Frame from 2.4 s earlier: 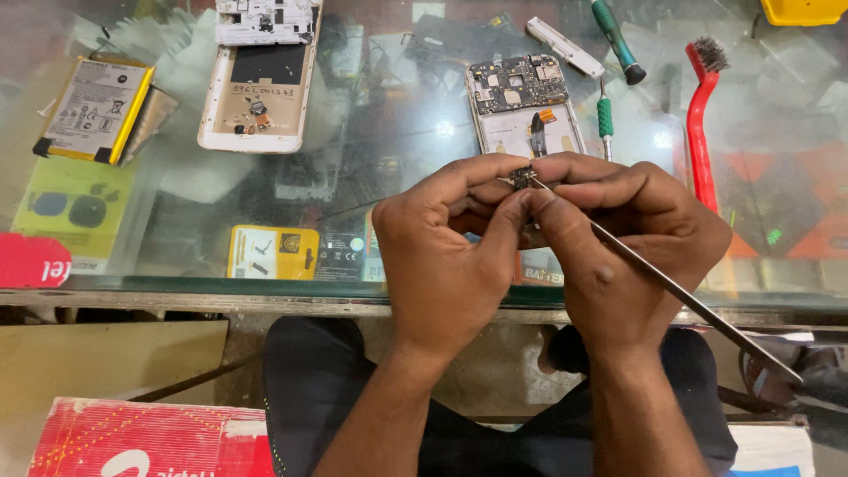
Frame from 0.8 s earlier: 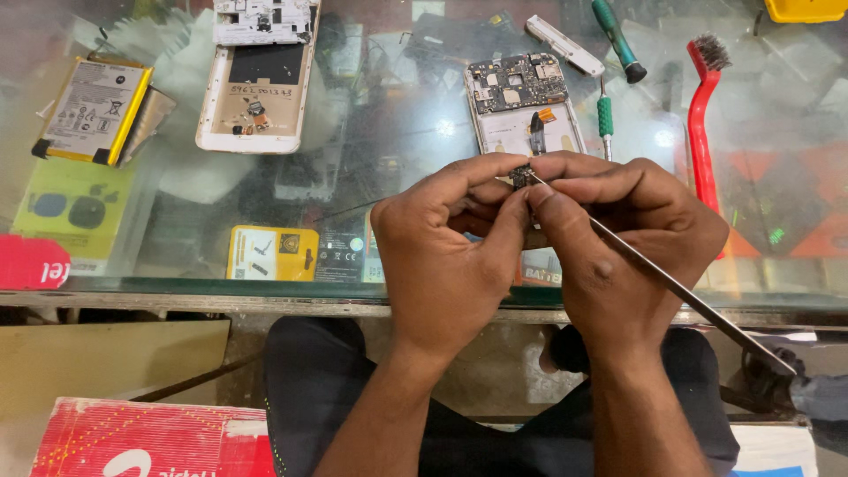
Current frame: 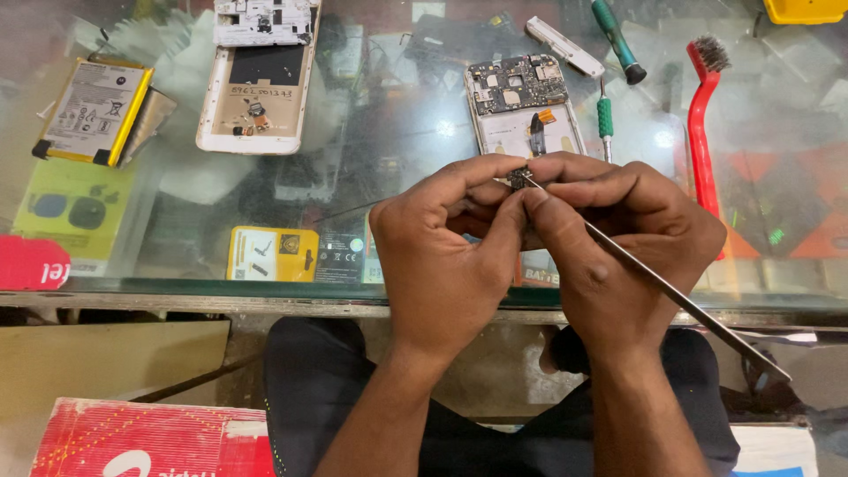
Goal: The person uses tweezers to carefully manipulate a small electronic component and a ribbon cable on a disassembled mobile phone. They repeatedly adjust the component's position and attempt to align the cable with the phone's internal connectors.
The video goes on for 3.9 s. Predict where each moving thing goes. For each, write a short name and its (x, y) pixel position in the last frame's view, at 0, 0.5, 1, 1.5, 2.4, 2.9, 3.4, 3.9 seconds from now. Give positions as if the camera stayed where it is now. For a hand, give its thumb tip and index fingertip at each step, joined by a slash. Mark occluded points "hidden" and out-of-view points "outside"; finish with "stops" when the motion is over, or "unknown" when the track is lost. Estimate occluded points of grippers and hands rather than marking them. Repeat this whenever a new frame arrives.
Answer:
metal tweezers: (659, 280) (664, 281) (693, 265) (677, 267) (669, 266) (666, 271) (667, 269) (676, 265)
right hand: (540, 190)/(557, 202) (549, 186)/(564, 197) (590, 173)/(607, 175) (551, 190)/(563, 191) (545, 188)/(556, 193) (537, 192)/(551, 196) (542, 190)/(553, 195) (542, 186)/(554, 191)

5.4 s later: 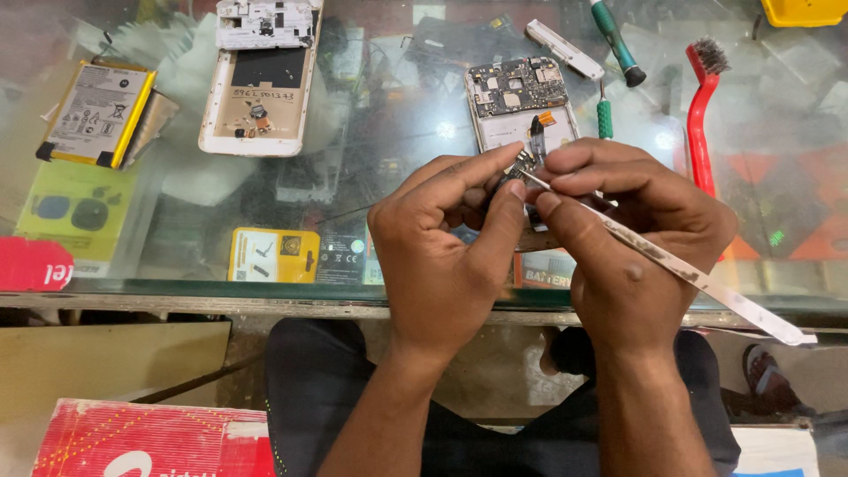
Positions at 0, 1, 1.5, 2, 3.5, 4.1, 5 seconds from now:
metal tweezers: (666, 260) (674, 270) (662, 273) (663, 276) (665, 281) (659, 285) (655, 286)
left hand: (517, 181)/(516, 142) (514, 186)/(519, 158) (512, 186)/(521, 156) (511, 187)/(518, 157) (514, 192)/(530, 165) (508, 190)/(518, 160) (511, 191)/(518, 163)
right hand: (553, 194)/(570, 181) (549, 180)/(567, 205) (547, 178)/(564, 198) (545, 187)/(562, 206) (545, 193)/(562, 215) (543, 203)/(564, 212) (537, 189)/(556, 210)

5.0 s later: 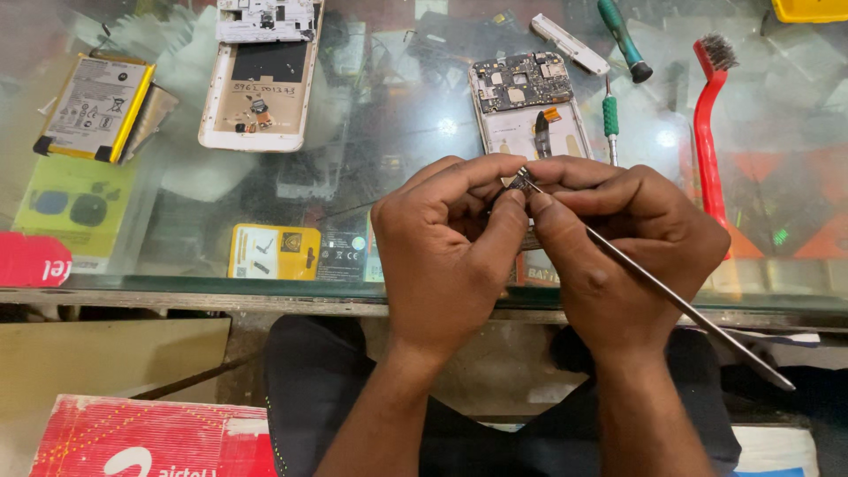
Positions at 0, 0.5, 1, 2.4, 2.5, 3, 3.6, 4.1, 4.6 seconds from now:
metal tweezers: (660, 285) (665, 280) (666, 289) (706, 266) (719, 260) (719, 266) (699, 280) (690, 284) (687, 282)
small black circuit board: (518, 182) (520, 180) (523, 178) (523, 169) (523, 169) (532, 169) hidden hidden (534, 173)
left hand: (514, 188)/(521, 159) (512, 186)/(520, 156) (518, 185)/(524, 154) (516, 178)/(520, 149) (516, 180)/(521, 146) (526, 167)/(538, 138) (552, 183)/(550, 162) (534, 174)/(538, 152) (535, 172)/(537, 148)
right hand: (541, 185)/(559, 207) (539, 187)/(557, 212) (547, 190)/(564, 210) (616, 170)/(625, 186) (631, 159)/(629, 180) (602, 172)/(627, 172) (581, 179)/(642, 217) (566, 171)/(626, 219) (575, 172)/(630, 213)

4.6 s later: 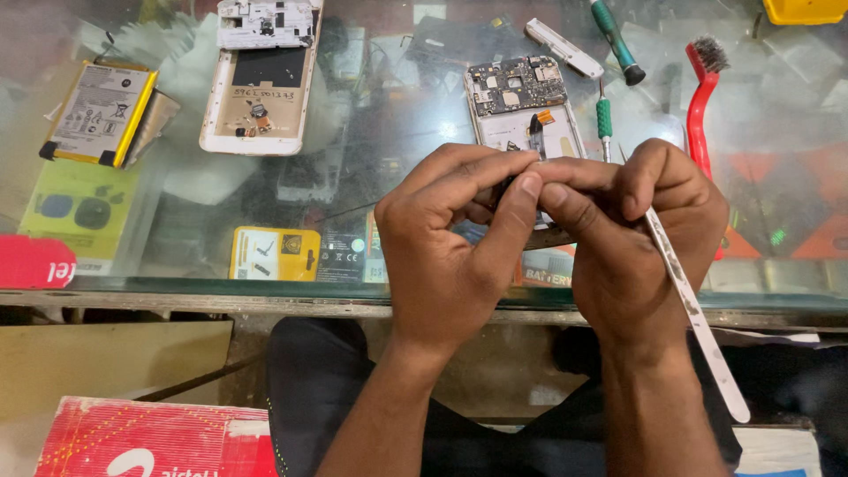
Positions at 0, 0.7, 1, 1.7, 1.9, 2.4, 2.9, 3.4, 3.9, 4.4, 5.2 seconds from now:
metal tweezers: (681, 282) (698, 249) (685, 258) (665, 277) (667, 274) (668, 273) (640, 288) (652, 282) (657, 281) (659, 276) (663, 269)
left hand: (531, 175)/(533, 151) (526, 179)/(528, 136) (529, 180)/(507, 120) (522, 179)/(521, 153) (531, 191)/(529, 146) (524, 175)/(525, 154) (544, 175)/(539, 186) (525, 191)/(524, 172) (520, 187)/(523, 156) (521, 185)/(527, 135) (495, 181)/(518, 133)
right hand: (570, 175)/(625, 214) (617, 162)/(618, 144) (575, 193)/(579, 169) (540, 211)/(567, 208) (540, 209)/(567, 200) (544, 213)/(567, 202) (537, 218)/(555, 203) (537, 215)/(556, 205) (545, 207)/(557, 201) (551, 199)/(560, 176) (563, 197)/(571, 152)

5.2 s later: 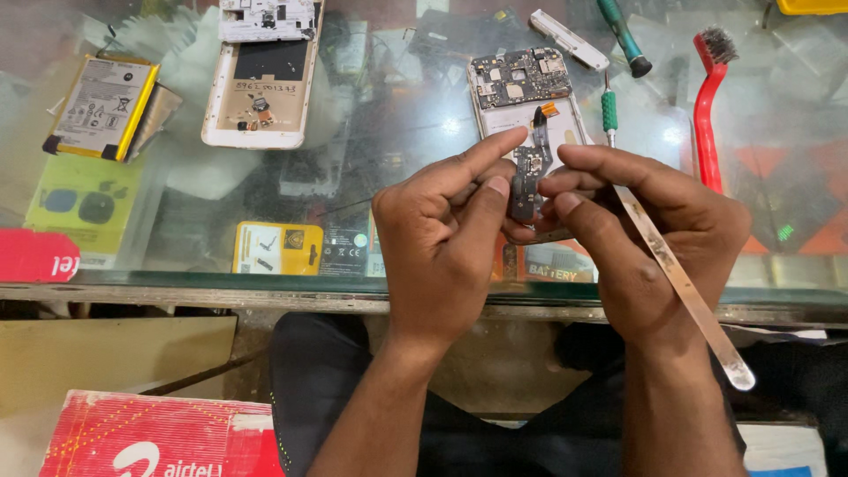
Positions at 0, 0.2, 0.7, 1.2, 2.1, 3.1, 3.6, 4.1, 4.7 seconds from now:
metal tweezers: (668, 264) (662, 269) (657, 267) (677, 265) (729, 266) (729, 273) (698, 296) (725, 276) (696, 265)
small black circuit board: (526, 183) (525, 181) (534, 172) (545, 163) (564, 167) (550, 171) (554, 166) (555, 169) (558, 174)
left hand: (498, 175)/(522, 126) (495, 174)/(518, 124) (511, 183)/(521, 122) (513, 165)/(520, 136) (539, 191)/(533, 160) (532, 183)/(526, 146) (546, 194)/(535, 156) (547, 200)/(540, 166) (543, 195)/(549, 165)
right hand: (566, 191)/(575, 146) (542, 216)/(570, 154) (547, 200)/(565, 147) (583, 172)/(572, 162) (616, 156)/(586, 170) (601, 176)/(579, 193) (559, 206)/(551, 213) (638, 196)/(667, 187) (593, 198)/(617, 188)

